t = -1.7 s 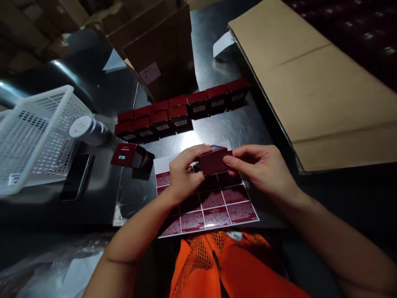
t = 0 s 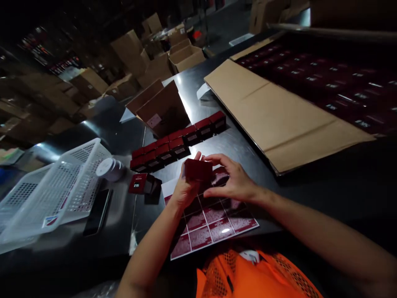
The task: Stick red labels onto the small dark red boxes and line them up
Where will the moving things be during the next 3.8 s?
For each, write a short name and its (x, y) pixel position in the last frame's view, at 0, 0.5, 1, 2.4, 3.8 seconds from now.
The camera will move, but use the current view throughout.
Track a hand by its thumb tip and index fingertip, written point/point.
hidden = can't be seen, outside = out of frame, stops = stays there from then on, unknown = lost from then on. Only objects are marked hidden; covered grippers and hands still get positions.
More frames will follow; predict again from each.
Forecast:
small dark red box: (198, 171) (197, 144) (191, 140) stops
small dark red box: (141, 184) (141, 184) (141, 184) (141, 184) (164, 163)
sheet of red labels: (208, 211) (208, 211) (201, 208) (226, 178) (229, 187)
red label: hidden hidden hidden (196, 174) (143, 134)
left hand: (194, 180)/(195, 156) (213, 182)/(210, 178) (213, 182)/(206, 174) (197, 181)/(194, 173) (206, 185)/(201, 165)
right hand: (205, 191)/(205, 161) (202, 148)/(200, 136) (198, 149)/(200, 136) (201, 174)/(196, 168) (150, 171)/(159, 135)

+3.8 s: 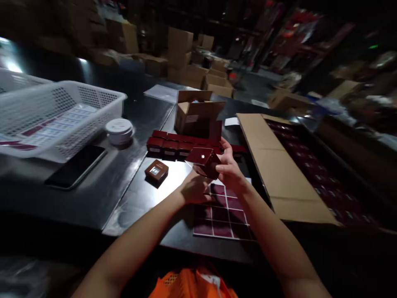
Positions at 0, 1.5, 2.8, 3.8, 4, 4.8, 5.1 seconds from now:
small dark red box: (203, 161) (224, 186) (227, 191) (224, 190) (210, 171) (213, 170) (210, 168)
red label: (215, 130) (255, 166) (232, 192) (232, 191) hidden hidden hidden
left hand: (220, 200)/(224, 181) (234, 198)/(227, 171) (231, 195)/(232, 184) (231, 194)/(230, 180) (226, 174)/(215, 166) (219, 167)/(215, 166) (217, 165)/(212, 164)
right hand: (211, 165)/(217, 137) (237, 193)/(259, 176) (241, 188)/(242, 191) (246, 184)/(265, 172) (240, 189)/(243, 179) (217, 190)/(213, 184) (216, 191)/(215, 188)

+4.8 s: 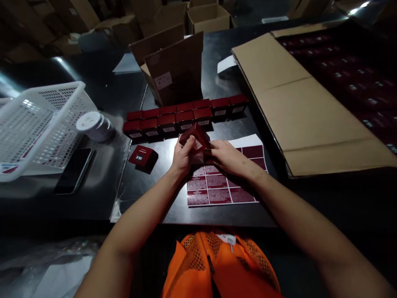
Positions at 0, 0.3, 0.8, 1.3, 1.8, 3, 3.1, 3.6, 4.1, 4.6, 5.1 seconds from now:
small dark red box: (195, 140) (193, 138) (196, 139) (204, 151) (213, 172) (215, 154) (215, 155) stops
red label: hidden hidden (232, 146) (238, 134) (227, 149) hidden hidden (215, 160) stops
left hand: (193, 135)/(195, 135) (191, 134)/(192, 134) (190, 137)/(195, 135) (203, 158)/(203, 143) (208, 174)/(207, 165) (217, 165)/(209, 145) (217, 165)/(211, 146) (215, 164)/(213, 150) stops
right hand: (207, 160)/(201, 155) (205, 161)/(204, 159) (238, 142)/(242, 140) (243, 139)/(260, 109) (224, 148)/(241, 124) (230, 161)/(241, 135) (247, 149)/(252, 140) (222, 154)/(224, 157) stops

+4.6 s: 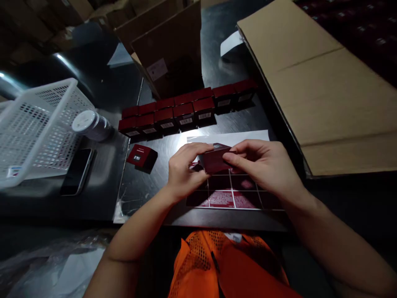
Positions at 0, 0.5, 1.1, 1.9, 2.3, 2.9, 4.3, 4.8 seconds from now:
small dark red box: (215, 159) (215, 159) (218, 158) (247, 107) (225, 102) (223, 106) stops
sheet of red labels: (231, 171) (231, 171) (231, 171) (231, 171) (231, 173) (220, 179) (215, 177) (215, 177)
red label: hidden hidden hidden (224, 171) (224, 171) (224, 171) (191, 140) (162, 119)
left hand: (218, 165)/(215, 150) (218, 165)/(215, 150) (218, 166)/(214, 150) (210, 157)/(204, 134) (214, 168)/(210, 151) (203, 171)/(212, 149) (195, 141)/(193, 144) unknown
right hand: (223, 153)/(227, 156) (222, 152)/(226, 156) (242, 133)/(260, 140) (241, 120)/(244, 100) (228, 110)/(233, 92) (222, 166)/(214, 152) (211, 136)/(214, 132) (143, 176)/(117, 120)

